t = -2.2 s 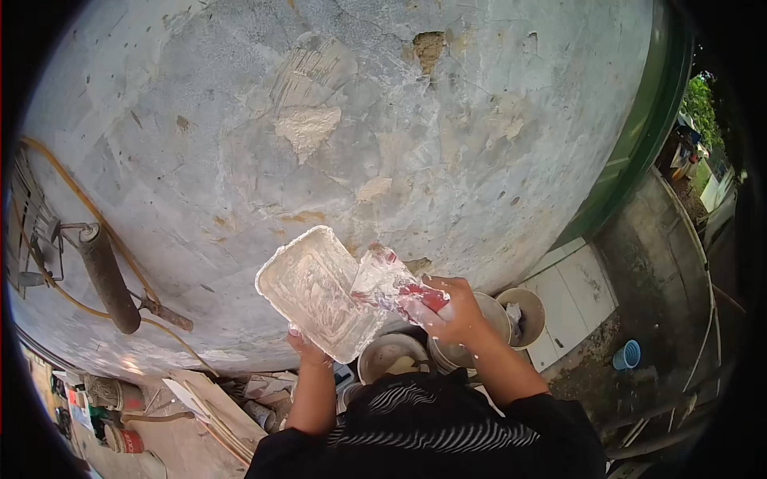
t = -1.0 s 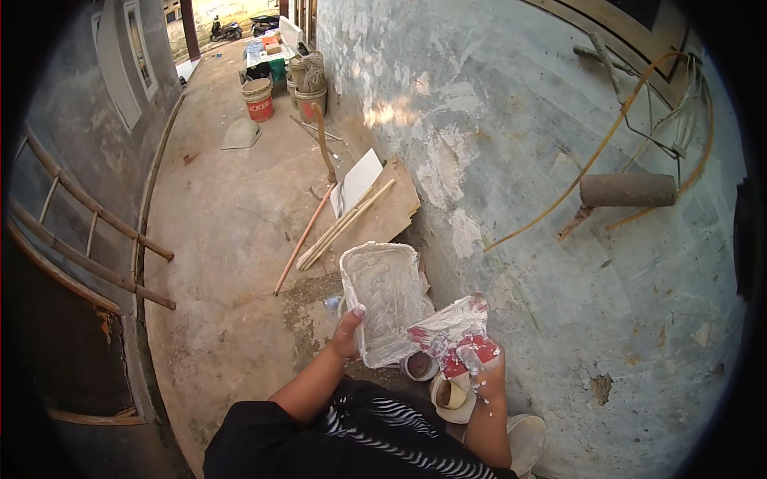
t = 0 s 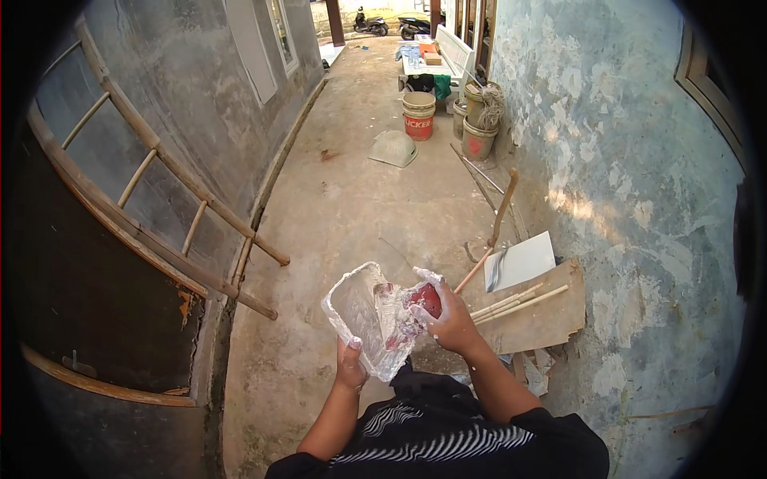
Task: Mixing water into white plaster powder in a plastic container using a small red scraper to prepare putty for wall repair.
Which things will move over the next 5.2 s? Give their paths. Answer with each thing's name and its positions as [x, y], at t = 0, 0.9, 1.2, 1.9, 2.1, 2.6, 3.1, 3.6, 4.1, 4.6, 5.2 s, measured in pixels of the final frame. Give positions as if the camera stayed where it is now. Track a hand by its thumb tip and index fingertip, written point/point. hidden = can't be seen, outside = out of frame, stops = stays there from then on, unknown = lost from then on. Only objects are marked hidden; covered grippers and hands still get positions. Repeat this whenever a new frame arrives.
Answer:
white rectangular plastic container: [369, 320] [315, 133] [330, 110] [319, 74] [328, 65] [341, 55] [346, 48] [376, 46] [399, 56] [413, 78] [416, 71]
small red scraper: [409, 307] [337, 116] [353, 98] [337, 64] [343, 56] [354, 44] [352, 41] [380, 41] [404, 52] [422, 76] [423, 78]
left hand: [355, 341]/[356, 309] [298, 126]/[317, 129] [314, 101]/[330, 106] [310, 67]/[319, 70] [319, 58]/[328, 62] [334, 48]/[341, 53] [339, 42]/[346, 45] [373, 39]/[378, 44] [397, 51]/[399, 54] [414, 72]/[415, 74] [412, 79]/[410, 83]
right hand: [416, 312]/[423, 276] [342, 117]/[351, 104] [356, 98]/[360, 94] [341, 62]/[341, 64] [346, 56]/[347, 56] [358, 43]/[358, 44] [355, 40]/[355, 42] [381, 40]/[382, 42] [403, 51]/[406, 52] [421, 74]/[423, 76] [424, 78]/[426, 80]

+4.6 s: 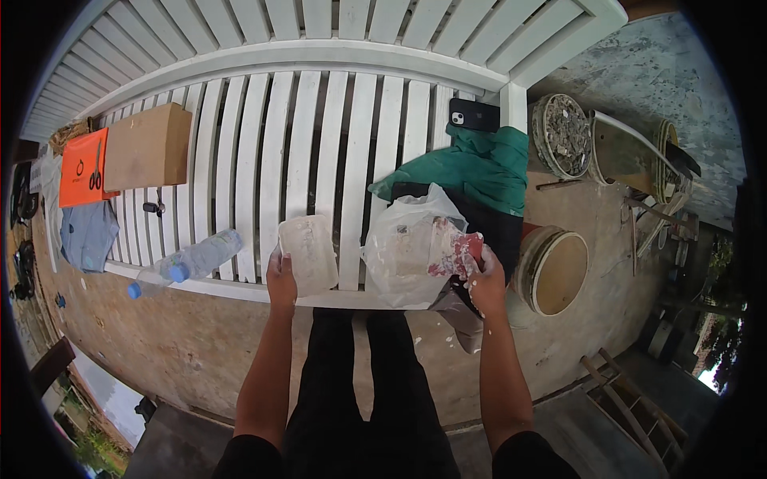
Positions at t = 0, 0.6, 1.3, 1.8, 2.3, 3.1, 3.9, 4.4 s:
small red scraper: [454, 249] [420, 235] [402, 252] [407, 251] [410, 253] [413, 248] [426, 250] [426, 251]
left hand: [286, 255]/[282, 245] [398, 281]/[389, 279] [386, 292]/[377, 283] [393, 286]/[385, 281] [399, 294]/[391, 288] [394, 301]/[381, 282] [376, 281]/[359, 252] [404, 284]/[398, 252]
right hand: [468, 258]/[467, 247] [435, 235]/[426, 223] [426, 251]/[420, 246] [427, 251]/[419, 243] [427, 257]/[419, 244] [425, 250]/[420, 234] [434, 252]/[429, 239] [435, 249]/[427, 242]

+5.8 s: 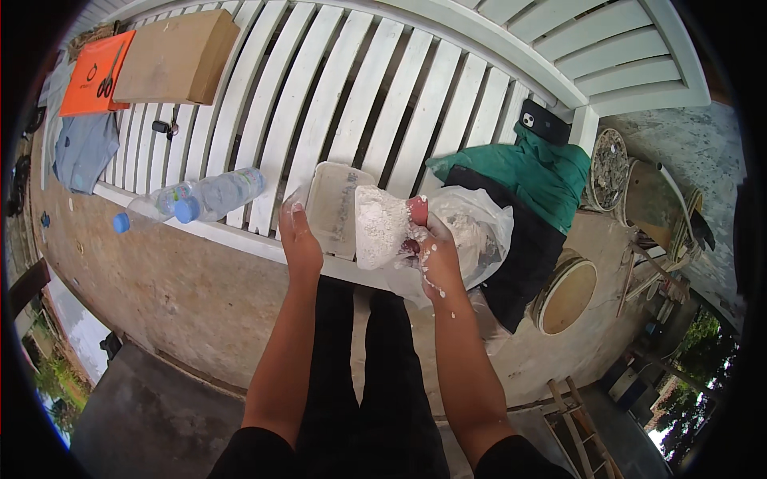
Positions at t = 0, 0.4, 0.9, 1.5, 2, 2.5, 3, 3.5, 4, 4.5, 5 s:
small red scraper: [397, 224] [350, 204] [355, 206] [364, 201] [386, 197] [372, 191] stops
clear plastic water bottle: [223, 194] [223, 194] [223, 194] [223, 194] [217, 190] [240, 198] [257, 201] [258, 198] [280, 207] stops
blue bottle cap: [187, 210] [187, 210] [187, 210] [187, 210] [186, 196] [233, 205] [259, 198] [259, 192] [295, 207] [296, 201] [295, 200]
left hand: [297, 206]/[305, 195] [318, 221]/[313, 214] [325, 231]/[320, 227] [319, 228]/[311, 223] [252, 180]/[216, 171] [269, 202]/[243, 177] [277, 213]/[258, 184] [275, 211]/[256, 182] [290, 217]/[279, 186] stops
right hand: [412, 226]/[405, 217] [360, 213]/[369, 201] [370, 214]/[376, 207] [372, 214]/[381, 201] [392, 202]/[405, 197] [347, 226]/[352, 210] [353, 230]/[359, 208] [352, 233]/[358, 212] [351, 233]/[359, 213] [350, 233]/[360, 208] [343, 232]/[355, 208]

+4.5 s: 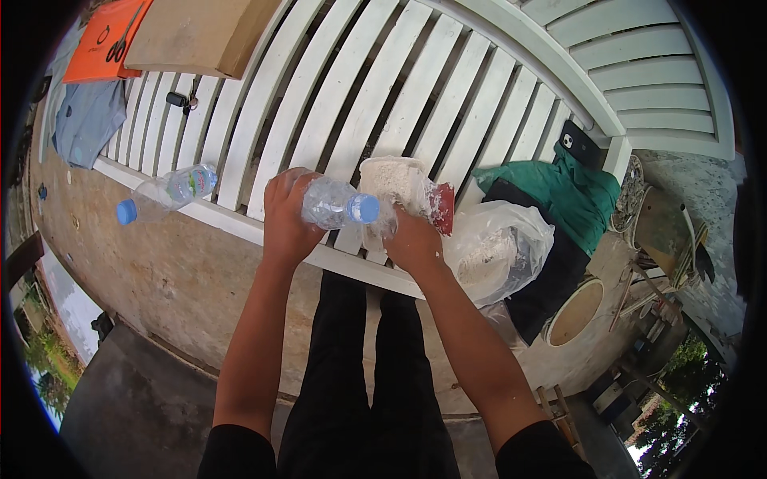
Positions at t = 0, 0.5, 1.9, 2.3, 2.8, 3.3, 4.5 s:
clear plastic water bottle: [326, 202] [325, 202] [331, 223] [333, 219] [326, 215] [320, 213] [320, 214]
blue bottle cap: [366, 210] [365, 209] [389, 228] [395, 220] [424, 219] [438, 221] [433, 224]
left hand: [328, 212]/[320, 178] [329, 213]/[320, 177] [333, 239]/[333, 201] [330, 237]/[331, 199] [325, 232]/[325, 194] [319, 229]/[320, 191] [318, 233]/[319, 193]
right hand: [386, 236]/[396, 211] [378, 235]/[391, 210] [389, 225]/[395, 237] [391, 232]/[405, 220] [414, 234]/[426, 216] [428, 232]/[437, 217] [420, 233]/[434, 225]

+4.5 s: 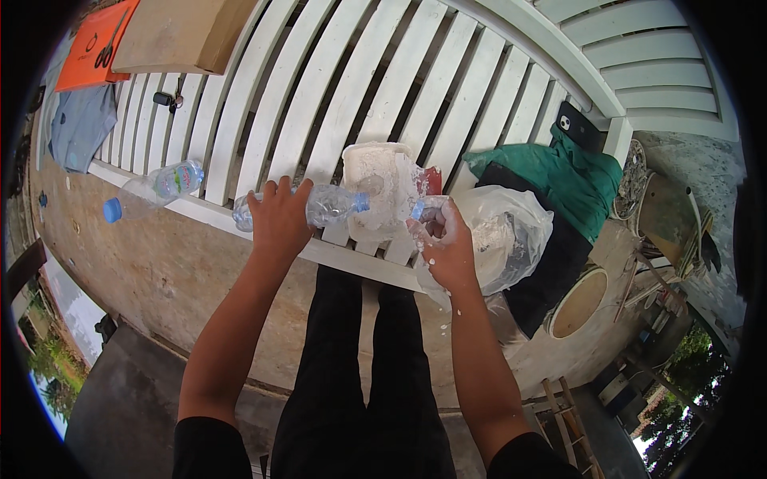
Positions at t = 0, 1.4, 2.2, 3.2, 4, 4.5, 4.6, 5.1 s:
clear plastic water bottle: [306, 206] [306, 208] [317, 236] [330, 240] [323, 246] stops
blue bottle cap: [418, 211] [414, 212] [382, 239] [388, 250] [371, 253] [370, 251] [368, 251] [363, 250]
left hand: [305, 225]/[304, 184] [304, 227]/[303, 186] [316, 251]/[317, 215] [328, 251]/[326, 216] [326, 259]/[318, 221] stops
right hand: [407, 221]/[422, 213] [403, 224]/[419, 219] [382, 256]/[395, 239] [373, 260]/[397, 248] [388, 242]/[399, 233] [398, 214]/[408, 222] [392, 208]/[403, 215] [393, 210]/[402, 187]

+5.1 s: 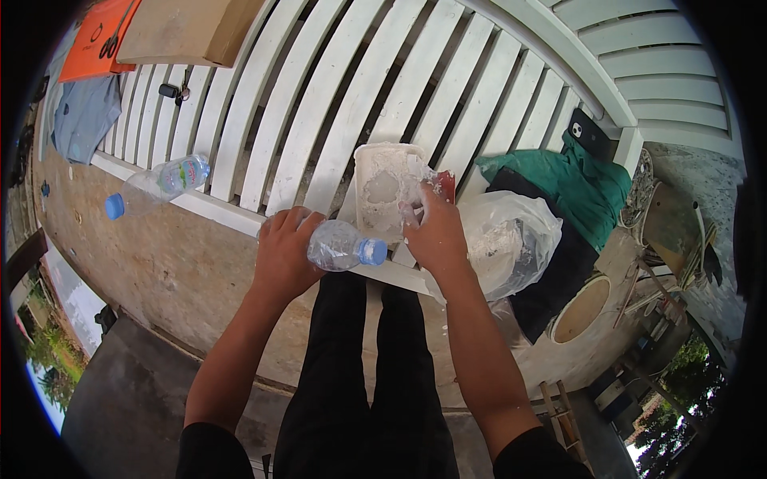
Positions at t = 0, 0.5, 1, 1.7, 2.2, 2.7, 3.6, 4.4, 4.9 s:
right hand: [406, 212]/[416, 189] [389, 198]/[412, 167] [395, 199]/[412, 163] [381, 192]/[395, 159] [376, 198]/[392, 164] [395, 239]/[413, 204] [388, 206]/[405, 174] [395, 208]/[413, 181] [404, 247]/[415, 225]

